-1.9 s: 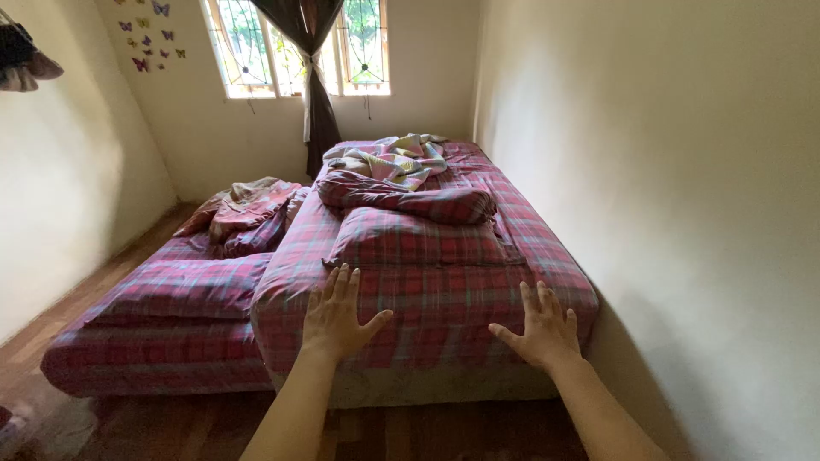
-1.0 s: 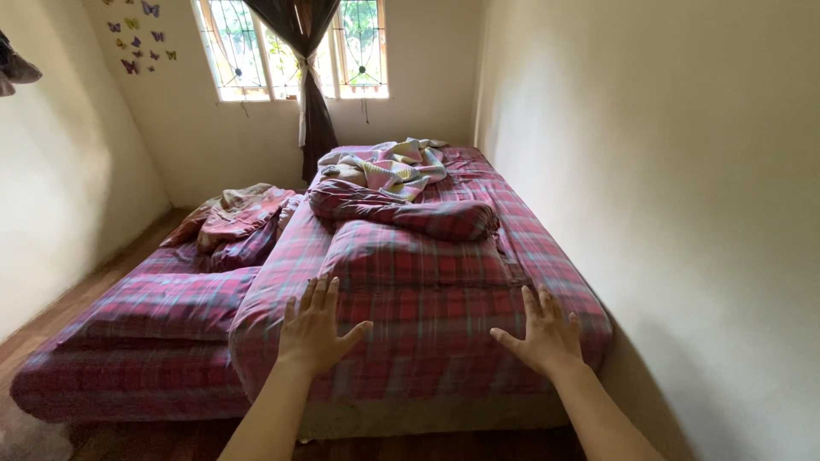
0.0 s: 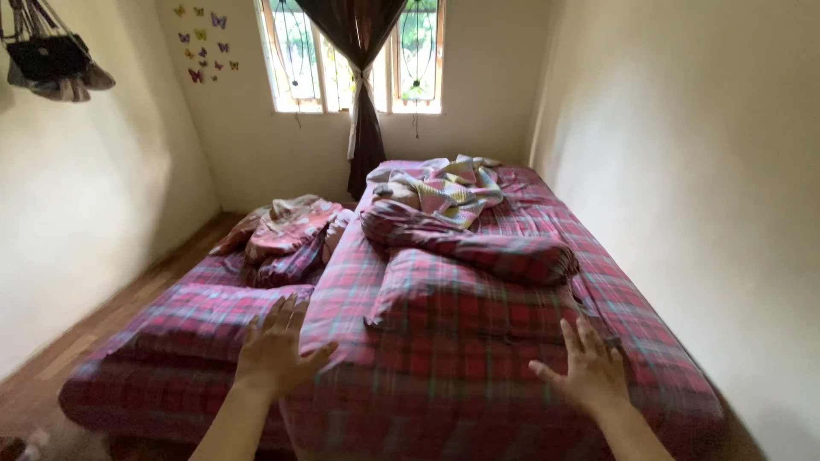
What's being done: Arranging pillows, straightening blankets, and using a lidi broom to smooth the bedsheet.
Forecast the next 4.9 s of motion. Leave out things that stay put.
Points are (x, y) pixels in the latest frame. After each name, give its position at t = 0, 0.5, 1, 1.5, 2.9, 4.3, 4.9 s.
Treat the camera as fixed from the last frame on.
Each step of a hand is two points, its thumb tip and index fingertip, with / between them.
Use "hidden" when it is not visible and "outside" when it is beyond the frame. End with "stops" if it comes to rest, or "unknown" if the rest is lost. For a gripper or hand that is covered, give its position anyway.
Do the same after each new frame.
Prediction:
left hand: (338, 347)/(300, 298) (265, 311)/(239, 262) (231, 300)/(206, 254) (247, 263)/(221, 224) (207, 231)/(192, 217) (109, 229)/(91, 209) (57, 201)/(33, 185)
right hand: (533, 365)/(568, 319) (464, 346)/(507, 307) (424, 338)/(466, 298) (384, 281)/(419, 244) (334, 267)/(370, 240) (261, 234)/(291, 199) (197, 205)/(223, 173)

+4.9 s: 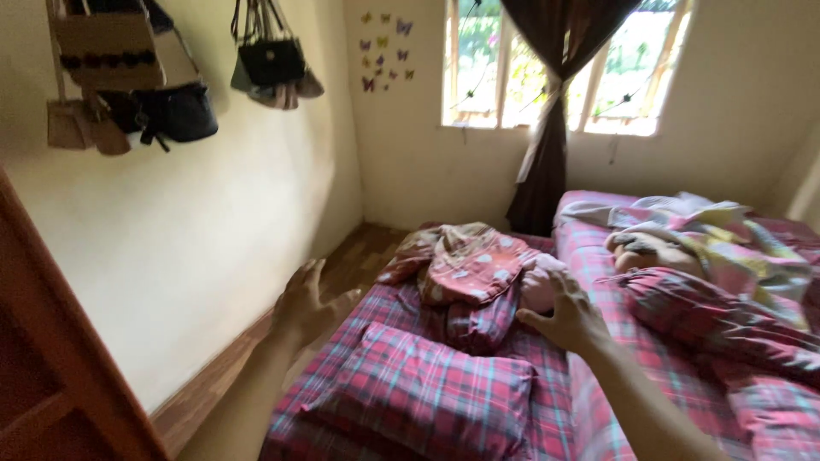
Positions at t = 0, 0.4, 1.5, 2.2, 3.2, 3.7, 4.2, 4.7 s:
left hand: (354, 293)/(315, 257) (346, 276)/(315, 251) (399, 320)/(380, 309) (394, 375)/(378, 355) (374, 337)/(359, 348) (382, 298)/(371, 308) (379, 297)/(365, 308) (362, 361)/(345, 371)
right hand: (520, 315)/(551, 265) (485, 290)/(515, 253) (513, 373)/(540, 361) (500, 404)/(531, 399) (506, 381)/(543, 394) (549, 349)/(587, 365) (601, 385)/(650, 420) outside

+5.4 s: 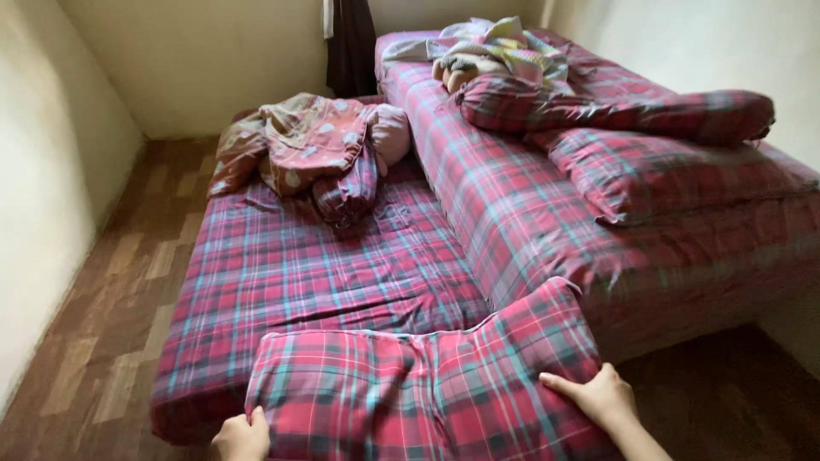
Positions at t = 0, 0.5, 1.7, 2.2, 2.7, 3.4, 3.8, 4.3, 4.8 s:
left hand: (261, 408)/(254, 422) (300, 388)/(300, 384) (32, 179)/(28, 178) outside outside (36, 57)/(40, 62) (57, 80)/(60, 81) (67, 107)/(67, 109) (116, 117)/(116, 120)
right hand: (547, 379)/(604, 375) (581, 379)/(616, 379) (402, 175)/(418, 169) (365, 131)/(382, 130) (292, 98)/(317, 99) (261, 92)/(287, 92) (288, 116)/(312, 115) (297, 121)/(320, 119) (311, 149)/(332, 148)

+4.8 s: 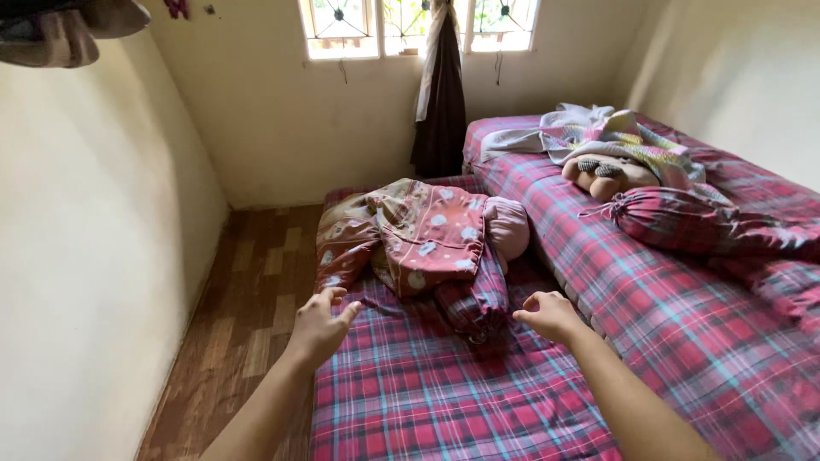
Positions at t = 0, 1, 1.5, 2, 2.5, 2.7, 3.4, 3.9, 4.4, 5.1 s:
red plaid drawstring bolster: (474, 300) (474, 300) (474, 300) (472, 279) (490, 249) (496, 256) (501, 285) (511, 322) (540, 336) (586, 362)
left hand: (357, 305)/(342, 297) (419, 316)/(410, 311) (414, 331)/(407, 325) (430, 313)/(421, 301) (501, 283)/(492, 251) (506, 272)/(497, 248) (488, 237)/(476, 224) (467, 302)/(452, 270) (512, 316)/(483, 285) (543, 365)/(513, 312)
right hand: (516, 316)/(528, 309) (494, 351)/(504, 344) (482, 329)/(483, 330) (478, 299)/(478, 301) (515, 248)/(514, 251) (548, 236)/(540, 229) (522, 292)/(511, 252) (543, 312)/(512, 264) (578, 326)/(543, 268) (649, 334)/(617, 265)

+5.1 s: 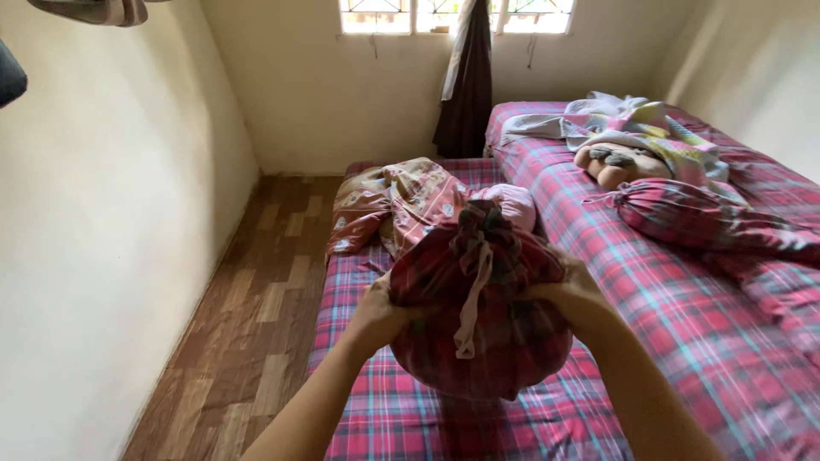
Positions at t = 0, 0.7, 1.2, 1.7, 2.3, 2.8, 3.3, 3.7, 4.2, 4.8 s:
red plaid drawstring bolster: (479, 314) (558, 359) outside outside outside outside outside stops
left hand: (435, 308)/(428, 270) (593, 370)/(588, 318) outside outside outside outside outside outside outside (310, 404)/(315, 385)
right hand: (523, 296)/(515, 243) outside/(680, 431) outside outside outside outside outside outside outside (549, 445)/(570, 425)

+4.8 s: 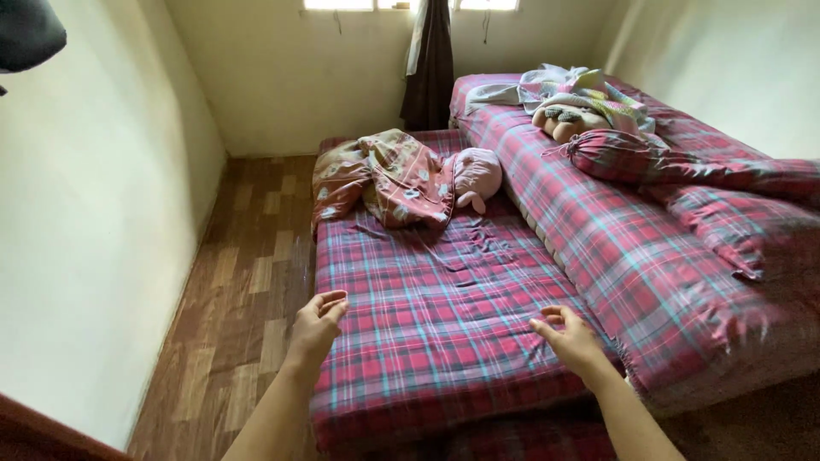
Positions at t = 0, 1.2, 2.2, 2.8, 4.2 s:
left hand: (347, 306)/(345, 296) (329, 203)/(331, 202) (287, 140)/(293, 142) (298, 126)/(303, 127) (362, 137)/(366, 140)
right hand: (532, 321)/(546, 311) (491, 216)/(501, 218) (434, 173)/(441, 176) (456, 167)/(460, 172) (445, 180)/(449, 189)

